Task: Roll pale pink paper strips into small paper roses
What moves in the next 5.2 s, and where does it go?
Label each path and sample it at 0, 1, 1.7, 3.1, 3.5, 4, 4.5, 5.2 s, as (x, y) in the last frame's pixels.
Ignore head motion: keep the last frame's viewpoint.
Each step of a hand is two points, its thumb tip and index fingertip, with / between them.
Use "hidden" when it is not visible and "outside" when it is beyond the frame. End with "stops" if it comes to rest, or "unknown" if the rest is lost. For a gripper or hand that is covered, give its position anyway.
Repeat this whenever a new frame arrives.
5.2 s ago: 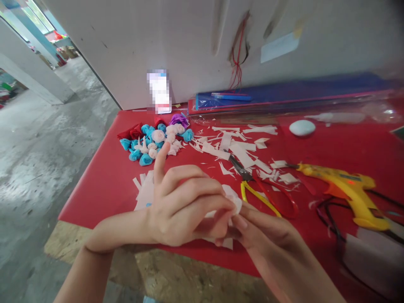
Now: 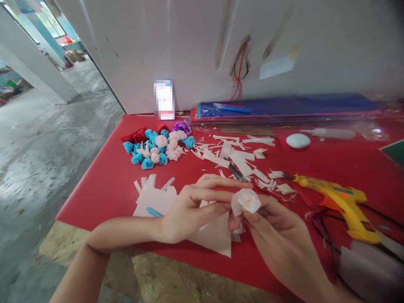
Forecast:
pale pink paper rose: (247, 202) (246, 228) (242, 231) (240, 212) (235, 210) (229, 208) (223, 204) (215, 204)
left hand: (233, 201)/(254, 209) (242, 232)/(251, 223) (241, 234)/(244, 225) (240, 222)/(238, 217) (240, 223)/(236, 217) (233, 220)/(234, 217) (230, 213)/(234, 214) (222, 211)/(223, 213)
right hand: (242, 209)/(237, 215) (245, 224)/(263, 226) (243, 233)/(245, 226) (227, 221)/(239, 207) (237, 218)/(232, 225) (238, 216)/(232, 221) (242, 212)/(235, 217) (241, 220)/(222, 219)

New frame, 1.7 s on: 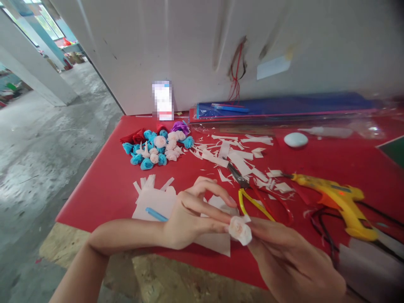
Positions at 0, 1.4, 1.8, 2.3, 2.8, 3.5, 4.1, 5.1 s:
pale pink paper rose: (239, 230) (237, 211) (232, 209) (226, 207) (220, 204) (213, 204) (218, 209) (237, 211)
left hand: (238, 232)/(241, 223) (237, 221)/(235, 216) (237, 221)/(233, 216) (231, 219)/(231, 216) (227, 212)/(232, 213) (220, 210)/(221, 212) (223, 215)/(227, 217) (238, 216)/(229, 207)
right hand: (241, 232)/(242, 224) (225, 220)/(236, 206) (234, 217)/(229, 224) (235, 215)/(229, 220) (239, 210)/(232, 216) (238, 219)/(220, 219) (239, 216)/(228, 222) unknown

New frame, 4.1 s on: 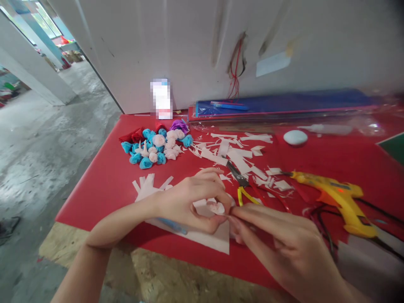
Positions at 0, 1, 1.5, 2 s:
pale pink paper rose: (217, 207) (235, 209) (237, 212) (244, 223)
left hand: (221, 213)/(225, 215) (236, 214)/(227, 205) (230, 209)/(229, 215) (230, 212)/(233, 213)

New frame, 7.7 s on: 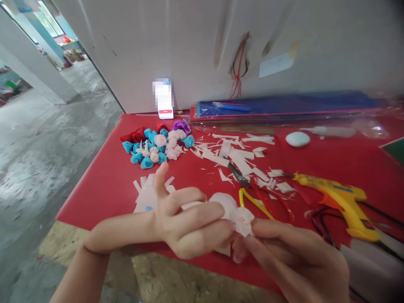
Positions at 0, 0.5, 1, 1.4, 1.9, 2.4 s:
pale pink paper rose: (242, 221) (241, 220) (239, 219) (234, 234) (230, 245) (224, 254)
left hand: (232, 225)/(223, 228) (220, 220)/(221, 231) (234, 229)/(223, 223) (221, 212)/(225, 218) (225, 244)/(221, 234) (226, 258)/(214, 249)
right hand: (248, 227)/(249, 245) (230, 226)/(228, 242) (233, 234)/(238, 248) (235, 240)/(243, 257) (228, 245)/(233, 262) (222, 251)/(223, 271)

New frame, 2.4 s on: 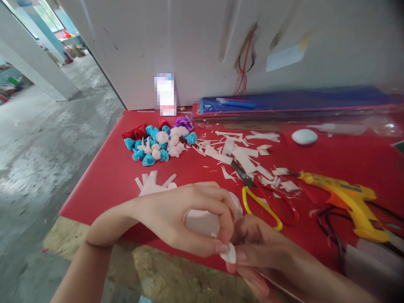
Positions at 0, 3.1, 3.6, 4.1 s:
pale pink paper rose: (229, 253) (259, 239) (253, 224) (252, 221)
left hand: (231, 257)/(219, 248) (233, 224)/(241, 224) (239, 216)/(235, 213) (232, 214)/(233, 216)

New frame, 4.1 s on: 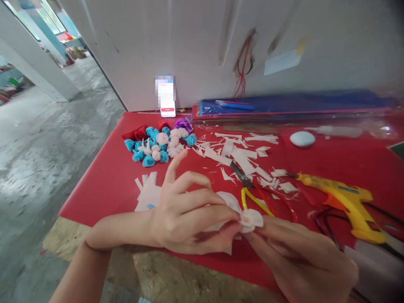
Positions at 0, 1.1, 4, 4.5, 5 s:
pale pink paper rose: (251, 221) (251, 225) (246, 228) stops
left hand: (230, 213)/(231, 216) (227, 220)/(232, 229) (220, 223)/(232, 235) unknown
right hand: (249, 225)/(245, 232) (248, 233)/(245, 239) (249, 234)/(250, 242) (251, 237)/(249, 239) (251, 238)/(251, 245)

